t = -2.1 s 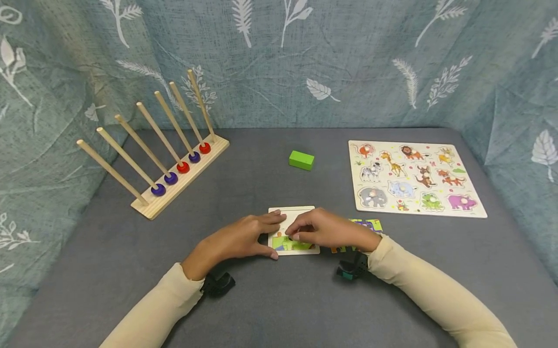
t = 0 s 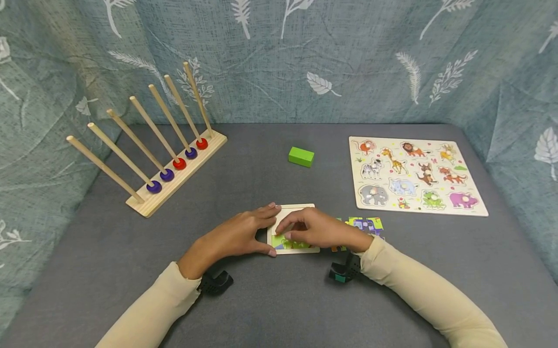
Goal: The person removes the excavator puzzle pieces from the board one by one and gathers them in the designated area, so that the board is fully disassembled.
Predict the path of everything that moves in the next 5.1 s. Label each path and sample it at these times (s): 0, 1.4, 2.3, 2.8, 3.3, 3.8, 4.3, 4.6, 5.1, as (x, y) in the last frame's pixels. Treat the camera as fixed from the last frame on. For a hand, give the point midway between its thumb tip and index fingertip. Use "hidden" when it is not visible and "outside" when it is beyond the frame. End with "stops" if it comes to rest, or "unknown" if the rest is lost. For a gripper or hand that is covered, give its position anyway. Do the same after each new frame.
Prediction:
green puzzle piece with blue patch: (278, 242) (287, 241) (314, 245) (332, 250) (341, 259) stops
right hand: (271, 234) (274, 230) (299, 235) (315, 240) (325, 247) (326, 253) (326, 245) (320, 235) (303, 232)

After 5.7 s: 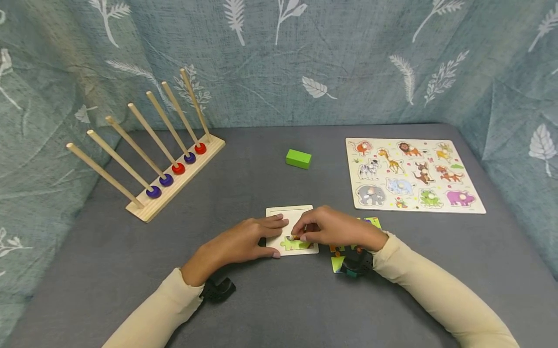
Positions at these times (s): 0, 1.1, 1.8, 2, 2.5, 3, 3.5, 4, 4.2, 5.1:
green puzzle piece with side tabs: (291, 245) (291, 244) (294, 245) (292, 242) (292, 239) (298, 242) (310, 241) (329, 242) (336, 242) (349, 250)
right hand: (286, 236) (283, 235) (282, 239) (280, 238) (279, 233) (284, 236) (295, 235) (312, 235) (319, 235) (331, 244)

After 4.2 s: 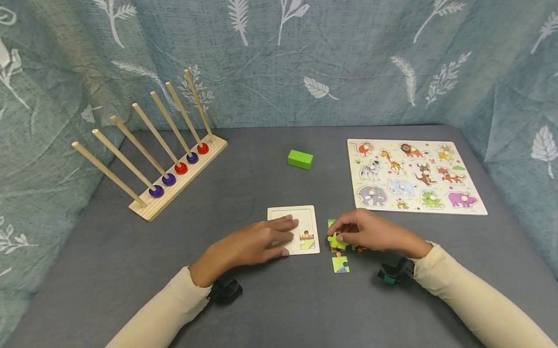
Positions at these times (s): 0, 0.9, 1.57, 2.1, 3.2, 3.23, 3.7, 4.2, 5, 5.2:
green puzzle piece with side tabs: (337, 242) (351, 249) (355, 257) (360, 263) stops
right hand: (320, 235) (333, 244) (335, 251) (340, 256) (342, 251) (342, 250) (331, 240) (313, 237) (299, 231) (298, 231)

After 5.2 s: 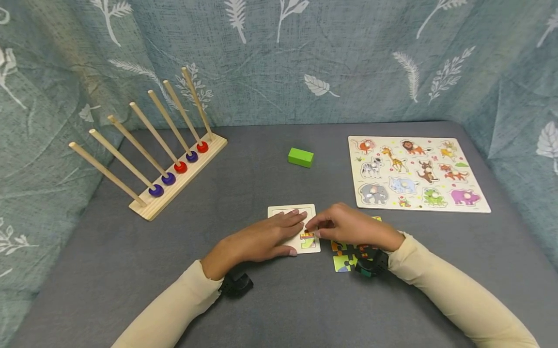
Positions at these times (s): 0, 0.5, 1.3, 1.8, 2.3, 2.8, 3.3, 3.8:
green puzzle piece with orange stripe: (307, 241) (308, 241) (309, 241) (307, 241) (316, 241) (330, 245) (346, 246) (361, 251)
right hand: (299, 230) (298, 230) (295, 232) (296, 236) (301, 233) (314, 235) (330, 236) (344, 241)

